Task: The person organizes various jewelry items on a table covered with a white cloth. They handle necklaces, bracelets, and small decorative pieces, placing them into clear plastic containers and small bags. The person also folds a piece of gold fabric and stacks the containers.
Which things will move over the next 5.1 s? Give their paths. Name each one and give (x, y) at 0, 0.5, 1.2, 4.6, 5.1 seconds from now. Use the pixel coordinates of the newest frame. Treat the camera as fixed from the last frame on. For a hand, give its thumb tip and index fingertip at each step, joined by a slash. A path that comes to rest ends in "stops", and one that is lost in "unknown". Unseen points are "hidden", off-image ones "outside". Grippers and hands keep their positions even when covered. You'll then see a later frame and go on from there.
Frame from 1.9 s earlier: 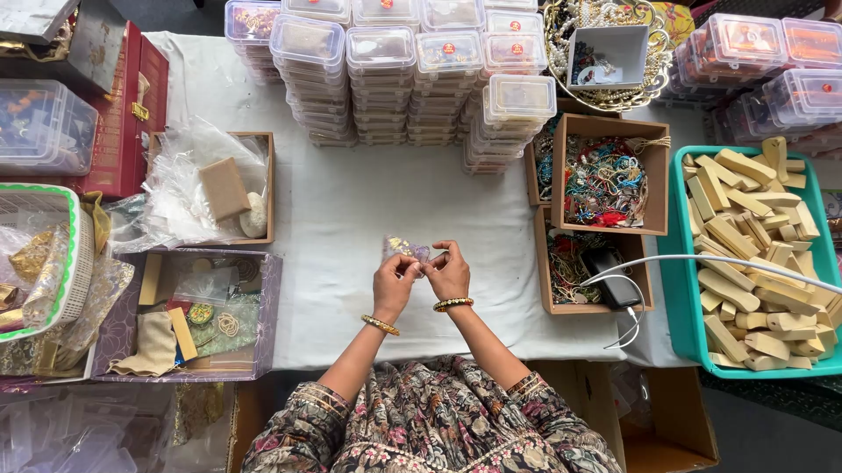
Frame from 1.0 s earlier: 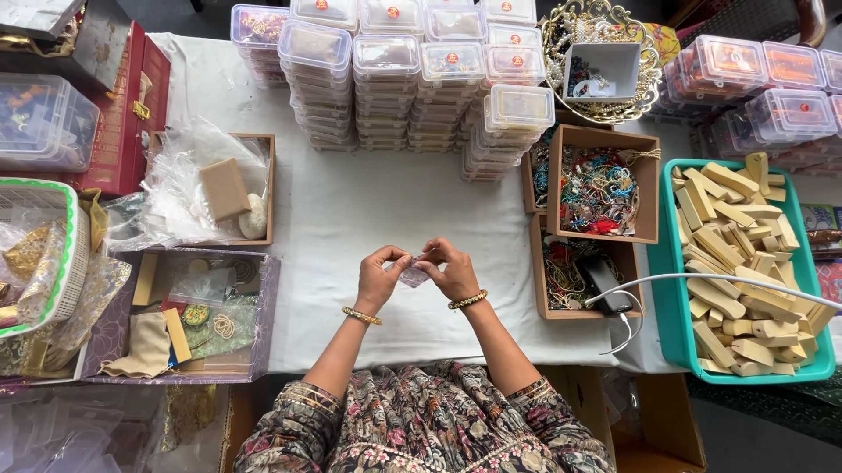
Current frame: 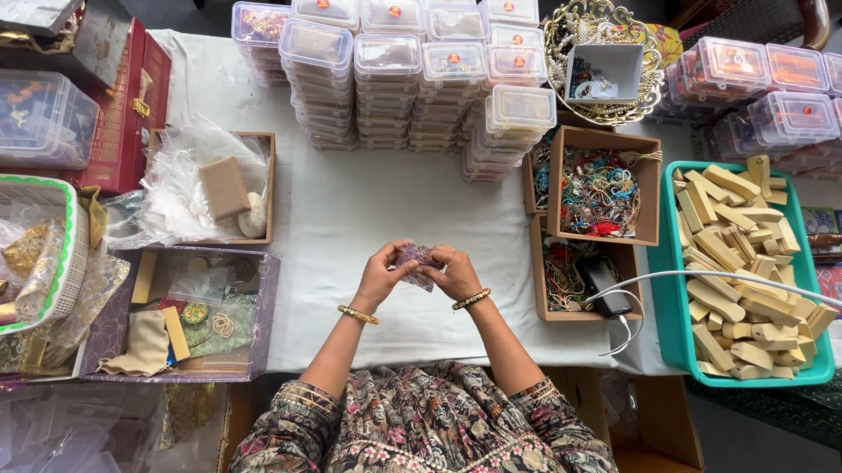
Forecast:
small pouch of gold jewelry: (416, 265) (422, 274) (422, 276) (431, 285) (474, 265)
right hand: (420, 268)/(423, 261) (432, 261)/(433, 259) (442, 262)/(433, 248) (439, 286)/(436, 276) (478, 265)/(477, 256)

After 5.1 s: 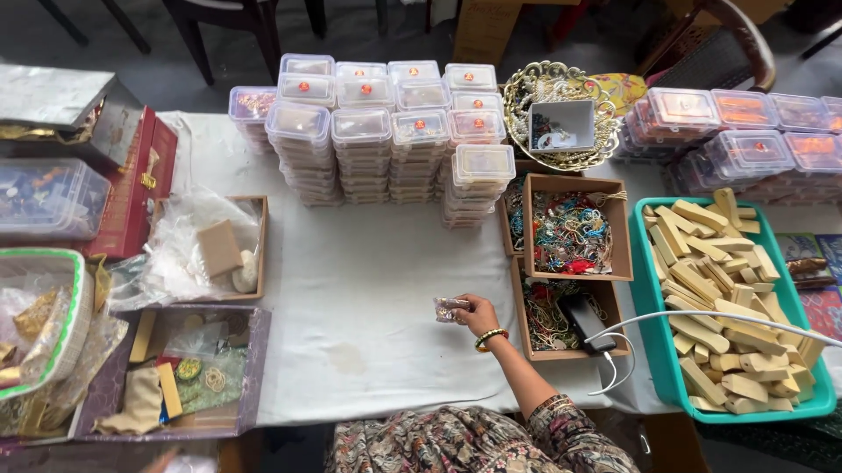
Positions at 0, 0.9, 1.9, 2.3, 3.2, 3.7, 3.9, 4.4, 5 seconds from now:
small pouch of gold jewelry: (449, 309) (428, 326) (399, 310) (401, 311) (401, 306) (401, 303) (410, 265) hidden hidden
clear plastic lidded container: hidden (394, 294) (405, 309) (403, 311) (403, 309) (402, 303) (413, 265) (417, 112) (413, 108)
left hand: (205, 458)/(200, 419) (399, 303)/(377, 273) (382, 328)/(383, 310) (375, 333)/(382, 315) (388, 311)/(401, 293) (392, 318)/(389, 281) (377, 339)/(356, 302) (376, 360)/(359, 314) (375, 360)/(360, 314)
right hand: (452, 309)/(451, 301) (438, 326)/(431, 320) (411, 317)/(406, 318) (433, 321)/(419, 314) (411, 324)/(406, 299) (416, 318)/(411, 293) (428, 285)/(426, 257) (435, 130)/(424, 94) (415, 181)/(406, 172)

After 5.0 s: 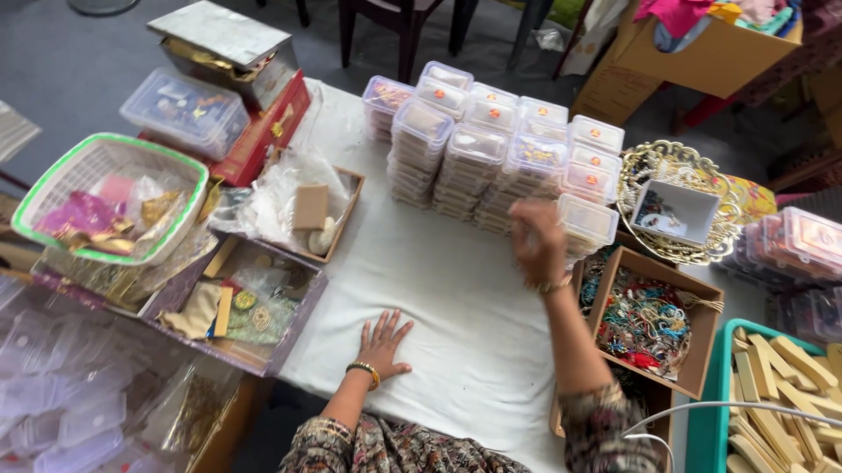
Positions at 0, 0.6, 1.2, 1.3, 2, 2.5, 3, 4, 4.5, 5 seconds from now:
dark beaded necklace: hidden hidden hidden (626, 323) (720, 319) (635, 320) (479, 304) (462, 329) (453, 324) (471, 340)
left hand: (410, 371)/(411, 322) (376, 310)/(377, 293) (398, 360)/(404, 348) (407, 365)/(414, 353) (440, 368)/(447, 355) (527, 347)/(537, 319) (437, 286)/(442, 296) (458, 318)/(462, 333) (458, 328)/(454, 333) (471, 338)/(465, 332)
right hand: (519, 221)/(515, 209) (456, 352)/(453, 333) (621, 321)/(637, 310) (617, 323)/(629, 318) (737, 315)/(757, 301) (653, 315)/(647, 295) (512, 326)/(510, 319) (472, 321)/(471, 316) (461, 330)/(456, 317) (487, 317)/(457, 307)

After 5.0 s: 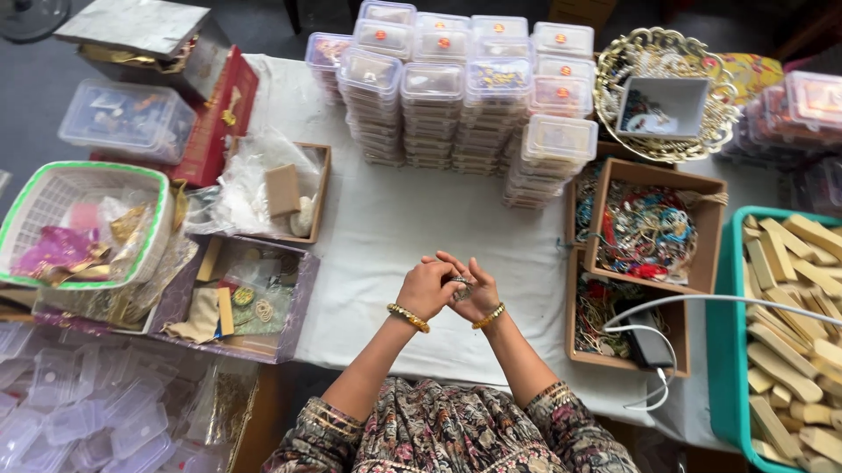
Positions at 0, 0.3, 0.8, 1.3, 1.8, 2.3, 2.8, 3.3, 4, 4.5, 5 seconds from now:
dark beaded necklace: (459, 285) (447, 276) (450, 288) (453, 289) (495, 313) (469, 314) (461, 301) (449, 292) hidden hidden (465, 295)
small clear plastic bag: hidden hidden hidden hidden (434, 264) (429, 260) (432, 261) (433, 268) (438, 275) (439, 273) (447, 277)
left hand: (459, 283)/(453, 278) (385, 242)/(379, 229) (259, 180)/(246, 179) (319, 189)/(317, 192) (423, 275)/(422, 261) (432, 275)/(432, 274) (441, 292)/(440, 276) (440, 284)/(440, 283) (444, 291)/(440, 288) (440, 282)/(438, 283) (442, 282)/(437, 283)
right hand: (471, 259)/(439, 255) (457, 257)/(436, 253) (456, 271)/(441, 271) (461, 273)/(445, 271) (504, 298)/(489, 295) (474, 300)/(463, 297) (461, 289)/(455, 288) (449, 282)/(447, 282) (448, 283)/(452, 287) (449, 284)/(452, 289) (461, 280)/(460, 283)

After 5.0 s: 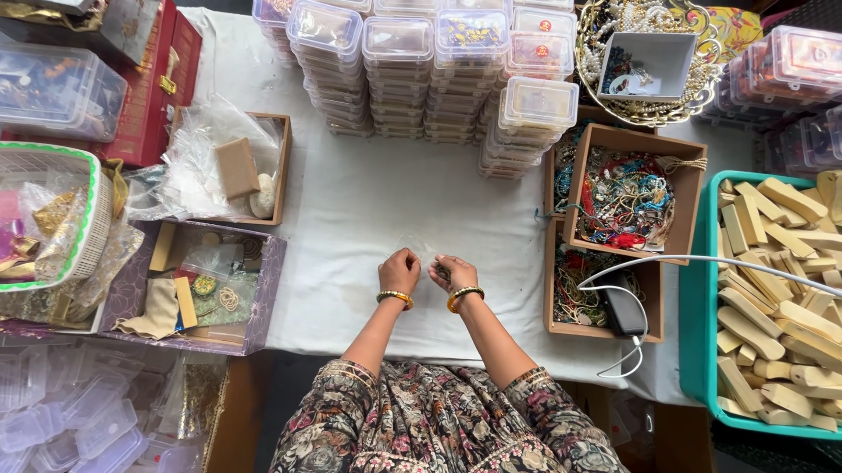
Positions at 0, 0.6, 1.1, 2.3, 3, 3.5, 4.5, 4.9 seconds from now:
dark beaded necklace: (442, 272) (435, 267) (429, 258) (443, 261) (436, 272) (434, 275) (393, 278) (400, 278)
small clear plastic bag: (424, 255) (424, 251) (420, 246) (445, 270) (437, 268) (434, 275) (393, 278) (400, 278)
left hand: (418, 260)/(414, 262) (420, 258)/(417, 260) (422, 258)/(418, 259) (444, 290)/(438, 270) (429, 276)/(420, 281) (428, 281)/(423, 263) (394, 271)/(391, 264) (399, 277)/(403, 266)
right hand: (437, 257)/(437, 260) (445, 250)/(433, 254) (438, 260)/(434, 250) (459, 273)/(451, 260) (446, 269)/(456, 273) (445, 275)/(446, 264) (395, 279)/(396, 276) (405, 280)/(405, 280)

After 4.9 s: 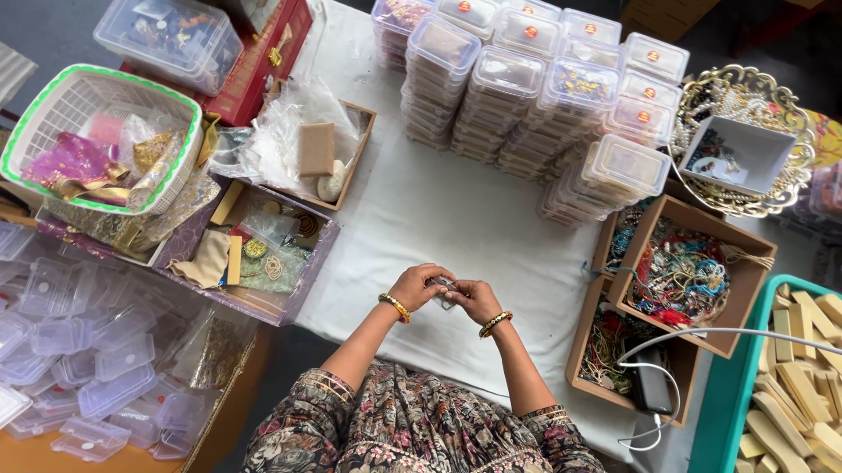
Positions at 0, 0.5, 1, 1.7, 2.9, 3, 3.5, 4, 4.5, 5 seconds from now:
dark beaded necklace: (443, 290) (465, 292) (462, 298) (460, 298) (457, 303) (459, 303) (457, 300) (464, 300) (471, 297) (481, 272)
small clear plastic bag: (443, 290) (465, 292) (462, 298) (459, 298) (456, 303) (457, 303) (455, 301) (463, 300) (471, 297) (481, 272)
clear plastic lidded container: hidden hidden hidden hidden hidden hidden hidden (349, 257) (470, 269) (474, 265)
left hand: (445, 289)/(451, 279) (457, 286)/(460, 260) (357, 257)/(354, 249) (206, 390)/(193, 389) (247, 318)/(243, 310) (240, 314)/(240, 311) (221, 311)/(205, 289) (320, 258)/(319, 244) (448, 240)/(449, 252) (462, 273)/(455, 238)
right hand: (447, 293)/(446, 293) (465, 298)/(466, 295) (463, 301)/(463, 299) (462, 299)/(464, 298) (459, 301)/(464, 301) (461, 303)/(465, 303) (460, 302)/(464, 302) (465, 303)/(469, 300) (476, 302)/(480, 297) (483, 275)/(486, 269)

